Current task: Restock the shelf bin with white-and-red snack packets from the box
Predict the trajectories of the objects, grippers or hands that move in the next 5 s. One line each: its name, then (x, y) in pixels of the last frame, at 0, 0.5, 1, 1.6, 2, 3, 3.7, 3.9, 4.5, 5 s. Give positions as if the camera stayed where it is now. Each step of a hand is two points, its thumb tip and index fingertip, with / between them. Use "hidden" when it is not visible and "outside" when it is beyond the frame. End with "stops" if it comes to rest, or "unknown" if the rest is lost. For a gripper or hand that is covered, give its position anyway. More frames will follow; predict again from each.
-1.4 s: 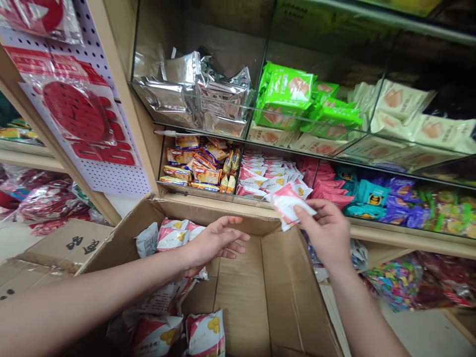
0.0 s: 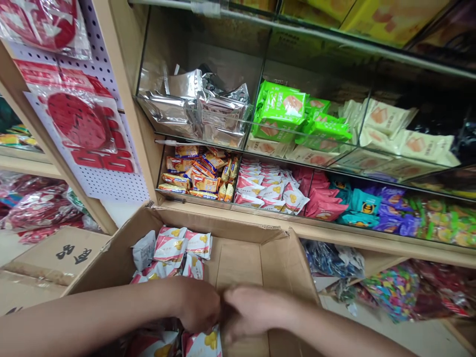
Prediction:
white-and-red snack packet: (202, 343) (217, 345) (238, 260) (287, 213) (288, 195) hidden hidden hidden hidden hidden
left hand: (207, 331)/(198, 335) (214, 305)/(231, 283) (245, 248)/(243, 235) (242, 242)/(240, 228) (242, 257)/(242, 243) (275, 216)/(277, 200) (261, 202)/(262, 188) (263, 193)/(266, 183) (271, 190)/(273, 183) (274, 187)/(275, 180)
right hand: (228, 342)/(225, 313) (228, 339)/(222, 324) (254, 251)/(254, 245) (289, 218)/(301, 216) (290, 197)/(297, 195) (286, 197)/(293, 195) (285, 189)/(282, 184) (283, 184)/(278, 181) (285, 187)/(282, 188) (283, 211)/(276, 207)

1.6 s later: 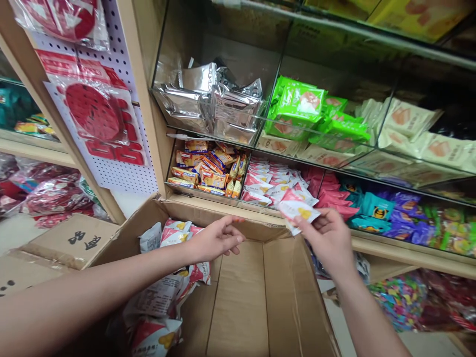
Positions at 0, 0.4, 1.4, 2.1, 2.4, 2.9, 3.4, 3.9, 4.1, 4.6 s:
white-and-red snack packet: (297, 211) (297, 194) hidden hidden hidden hidden hidden hidden hidden hidden
white-and-red snack packet: hidden hidden hidden hidden hidden (284, 192) (285, 186) (288, 177) (290, 172) (278, 168)
left hand: (248, 237)/(246, 224) (248, 252)/(248, 239) (282, 214)/(284, 198) (267, 200)/(270, 185) (271, 191)/(273, 181) (279, 188)/(280, 181) (282, 185)/(282, 179) (283, 176)/(285, 170) (279, 171)/(281, 163) (265, 163)/(265, 160)
right hand: (297, 217)/(309, 215) (298, 196)/(305, 194) (294, 196)/(301, 195) (292, 187)/(289, 183) (291, 183)/(285, 179) (293, 186)/(289, 186) (289, 209)/(282, 206) (282, 205)/(277, 207) (281, 200)/(276, 202) unknown

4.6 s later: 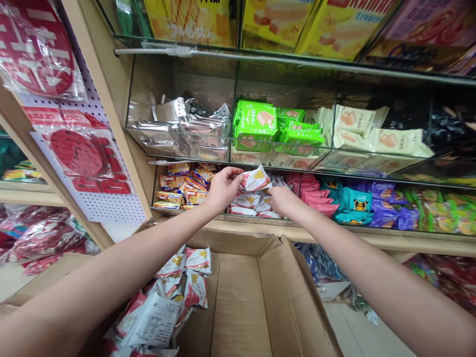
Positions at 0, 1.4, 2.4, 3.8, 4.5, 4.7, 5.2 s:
white-and-red snack packet: (255, 179) (262, 194) hidden hidden hidden hidden hidden
left hand: (243, 177)/(243, 174) (254, 188)/(259, 186) (262, 197)/(264, 197) (252, 191)/(257, 189) (255, 191)/(256, 186) (253, 188)/(253, 186) (254, 202)/(252, 202)

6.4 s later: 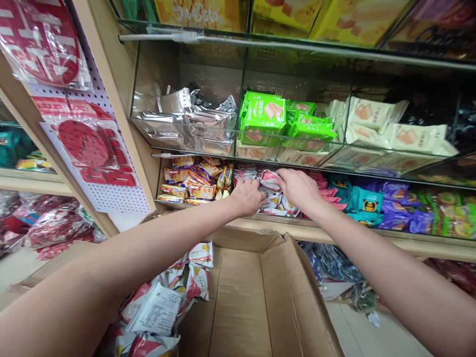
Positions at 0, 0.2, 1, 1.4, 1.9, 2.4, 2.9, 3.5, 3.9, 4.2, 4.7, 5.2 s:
white-and-red snack packet: (198, 282) (198, 282) (198, 282) (198, 282) (198, 282) (198, 282) (198, 282) (198, 282) (198, 282) (198, 282) (198, 282) (193, 292)
left hand: (268, 202)/(264, 196) (264, 203)/(260, 198) (268, 204)/(264, 199) (263, 205)/(264, 192) (246, 194)/(246, 194) (246, 190)/(244, 193) (259, 204)/(265, 193) (264, 196)/(259, 193) (269, 203)/(272, 191) (262, 208)/(265, 201) (193, 301)/(199, 289) (199, 270)/(205, 267)
right hand: (276, 180)/(276, 176) (276, 183)/(273, 183) (273, 182)/(270, 182) (276, 187)/(276, 182) (275, 202)/(273, 196) (271, 207)/(266, 200) (284, 210)/(282, 198) (278, 198)/(278, 195) (288, 206)/(285, 195) (287, 213)/(284, 201) (218, 305)/(217, 277) (198, 289)/(209, 274)

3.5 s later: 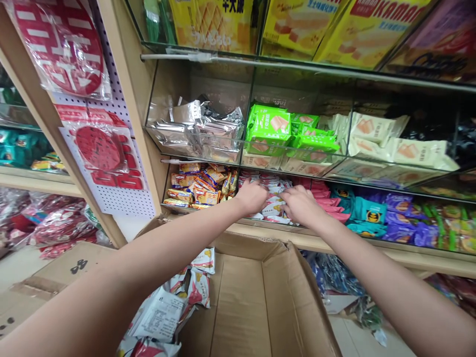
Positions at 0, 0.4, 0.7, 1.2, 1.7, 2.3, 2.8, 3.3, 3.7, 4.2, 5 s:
white-and-red snack packet: (199, 289) (199, 289) (199, 289) (199, 289) (196, 298) (216, 271) (294, 208) (297, 212) stops
white-and-red snack packet: (204, 260) (204, 260) (204, 260) (204, 260) (201, 267) (194, 275) (218, 279) (225, 267) (227, 251) (229, 254) (232, 254)
left hand: (268, 203)/(263, 201) (273, 210)/(277, 199) (267, 216)/(269, 209) (195, 308)/(201, 295) (202, 276)/(209, 273) (216, 246)/(221, 245) (219, 271)/(222, 255) (228, 263)/(226, 240) (227, 267)/(226, 246) (229, 260)/(231, 248) (229, 250)/(230, 235)
right hand: (282, 206)/(282, 203) (292, 214)/(289, 203) (291, 222)/(288, 209) (220, 313)/(220, 284) (201, 296)/(211, 281) (228, 269)/(227, 258) (276, 211)/(275, 209) (238, 240)/(236, 227) (241, 240)/(242, 242) (237, 256)/(240, 243) (241, 242)/(239, 242)

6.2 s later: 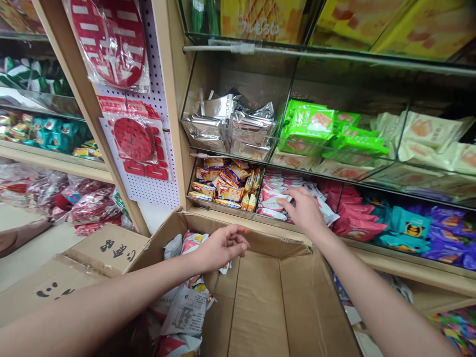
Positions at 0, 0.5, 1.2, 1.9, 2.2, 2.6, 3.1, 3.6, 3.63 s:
white-and-red snack packet: (225, 267) (225, 267) (225, 267) (225, 267) (225, 259) (225, 252) (245, 254) (253, 242) (256, 240)
left hand: (250, 247)/(251, 235) (258, 224)/(272, 213) (284, 205)/(283, 185) (283, 205)/(286, 188) (255, 269)/(255, 263) (222, 261)/(228, 255) (258, 251)/(253, 244) (254, 215)/(255, 241) (254, 216)/(256, 240)
right hand: (281, 199)/(282, 193) (280, 201)/(280, 199) (287, 206)/(289, 192) (298, 210)/(292, 201) (278, 250)/(270, 249) (244, 280)/(244, 272) (243, 284)/(246, 241) (254, 256)/(258, 233) (257, 251)/(259, 234)

